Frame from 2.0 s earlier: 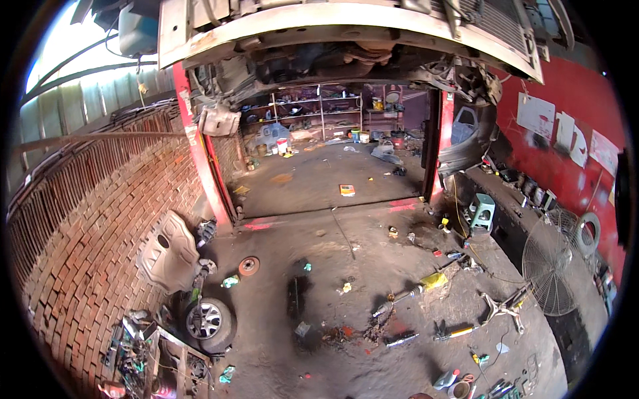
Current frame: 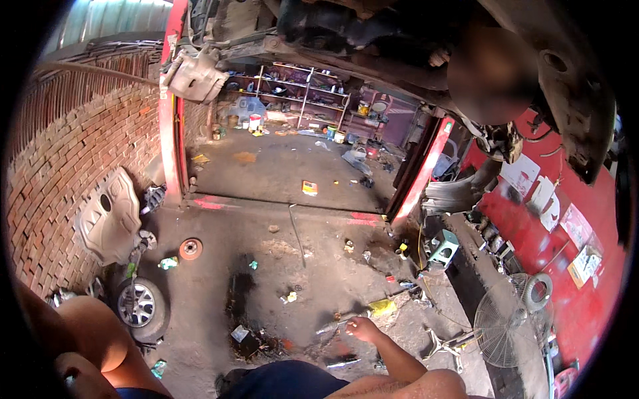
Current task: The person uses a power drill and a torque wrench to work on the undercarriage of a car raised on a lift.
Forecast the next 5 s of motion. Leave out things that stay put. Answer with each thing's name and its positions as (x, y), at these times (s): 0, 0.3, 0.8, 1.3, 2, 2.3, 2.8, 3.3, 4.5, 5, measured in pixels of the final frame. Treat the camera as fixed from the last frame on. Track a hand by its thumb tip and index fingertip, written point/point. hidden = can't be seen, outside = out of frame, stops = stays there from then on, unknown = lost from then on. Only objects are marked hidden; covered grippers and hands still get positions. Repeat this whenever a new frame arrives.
small dark metal part: hidden hidden hidden hidden hidden (313, 396) outside outside (342, 349) hidden
right hand: (343, 330)/(346, 329) (329, 350)/(331, 346) (317, 372)/(321, 365) (326, 396)/(330, 391) (294, 393)/(299, 390) outside (311, 398)/outside (320, 398)/outside (335, 345)/(335, 350) (314, 287)/(313, 289)

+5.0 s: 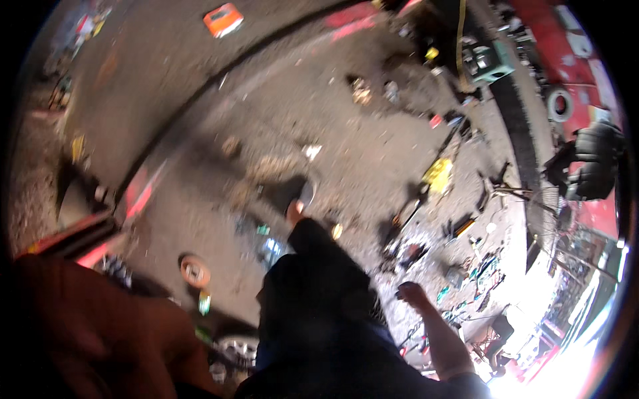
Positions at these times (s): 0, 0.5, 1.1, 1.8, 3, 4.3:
left hand: (157, 376)/(100, 280) outside unknown
right hand: (397, 290)/(396, 289) (374, 306)/(374, 302) (270, 324)/(273, 325) (274, 348)/(266, 345) (308, 357)/(305, 355) (281, 346)/(275, 344)

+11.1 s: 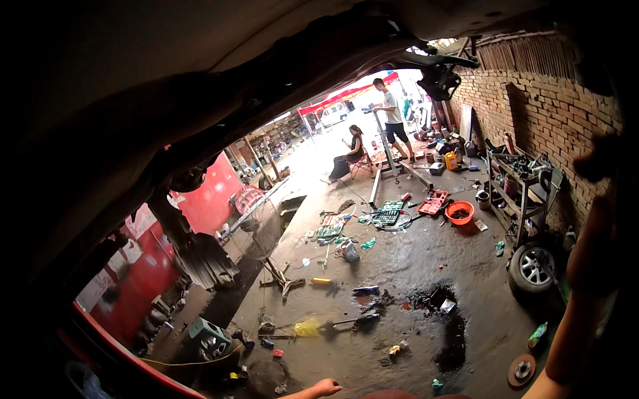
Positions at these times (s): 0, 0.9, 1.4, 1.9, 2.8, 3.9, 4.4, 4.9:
small dark metal part: hidden (481, 308) (473, 325) (481, 371) (459, 280) (431, 196) (418, 193) hidden
left hand: outside (333, 394)/(328, 394) (330, 393)/(327, 392) (345, 397)/(340, 394) (363, 325)/(362, 329) (363, 252)/(361, 258) (345, 222)/(344, 225) (351, 224)/(351, 227)
right hand: (552, 193)/(541, 156) (476, 313)/(477, 300) (466, 330)/(469, 319) (476, 374)/(479, 368) (455, 281)/(458, 282) (429, 196)/(431, 198) (416, 192)/(418, 195) (410, 182)/(411, 183)

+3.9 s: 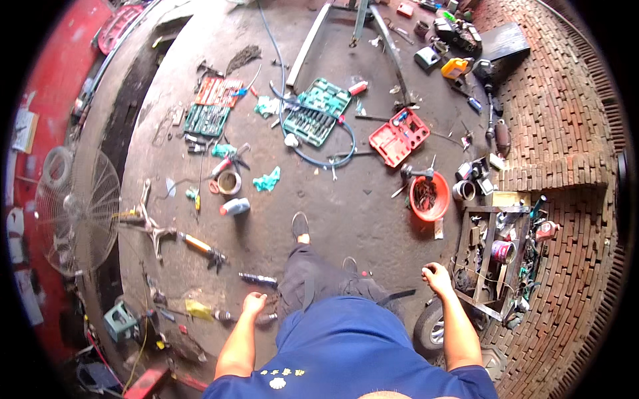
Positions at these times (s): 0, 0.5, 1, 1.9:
small dark metal part: (426, 272) (414, 231) hidden hidden
left hand: (264, 294)/(260, 295) (228, 199)/(228, 201) (241, 234)/(242, 241) (323, 309)/(329, 310)
right hand: (424, 269)/(424, 269) (410, 229)/(411, 229) (407, 122)/(408, 124) (317, 105)/(321, 107)

